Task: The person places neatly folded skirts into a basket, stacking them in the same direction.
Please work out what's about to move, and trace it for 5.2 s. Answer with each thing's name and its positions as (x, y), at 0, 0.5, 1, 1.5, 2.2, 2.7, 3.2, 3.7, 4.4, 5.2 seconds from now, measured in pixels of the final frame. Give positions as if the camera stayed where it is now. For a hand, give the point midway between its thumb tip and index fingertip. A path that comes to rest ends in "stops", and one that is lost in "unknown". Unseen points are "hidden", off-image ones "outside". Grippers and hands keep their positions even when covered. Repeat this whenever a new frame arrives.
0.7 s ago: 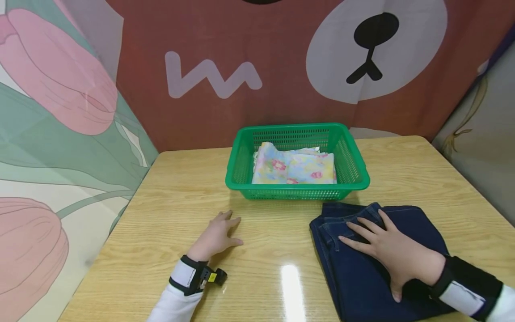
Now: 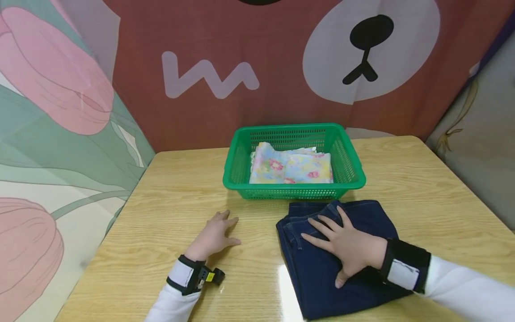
folded dark blue denim skirt: (342, 256) (314, 250) (296, 249) (293, 249) (294, 249) (294, 249) (294, 249) (294, 247) (293, 248) (294, 253)
right hand: (319, 263) (291, 254) (270, 251) (266, 241) (323, 223) (338, 210) (331, 213) (327, 211) (323, 217) (324, 216)

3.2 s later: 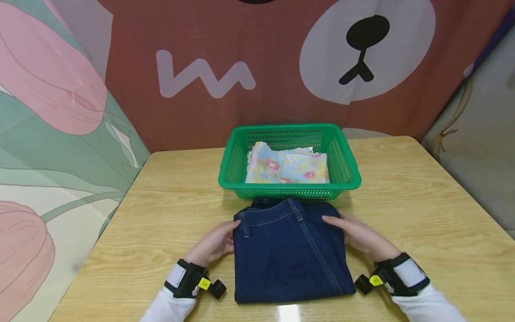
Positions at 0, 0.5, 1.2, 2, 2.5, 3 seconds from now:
folded dark blue denim skirt: (291, 250) (291, 248) (289, 248) (291, 254) (292, 233) (283, 144)
left hand: (249, 224) (249, 213) (252, 219) (249, 217) (247, 195) (244, 132)
right hand: (328, 213) (323, 211) (320, 217) (321, 216) (328, 191) (332, 139)

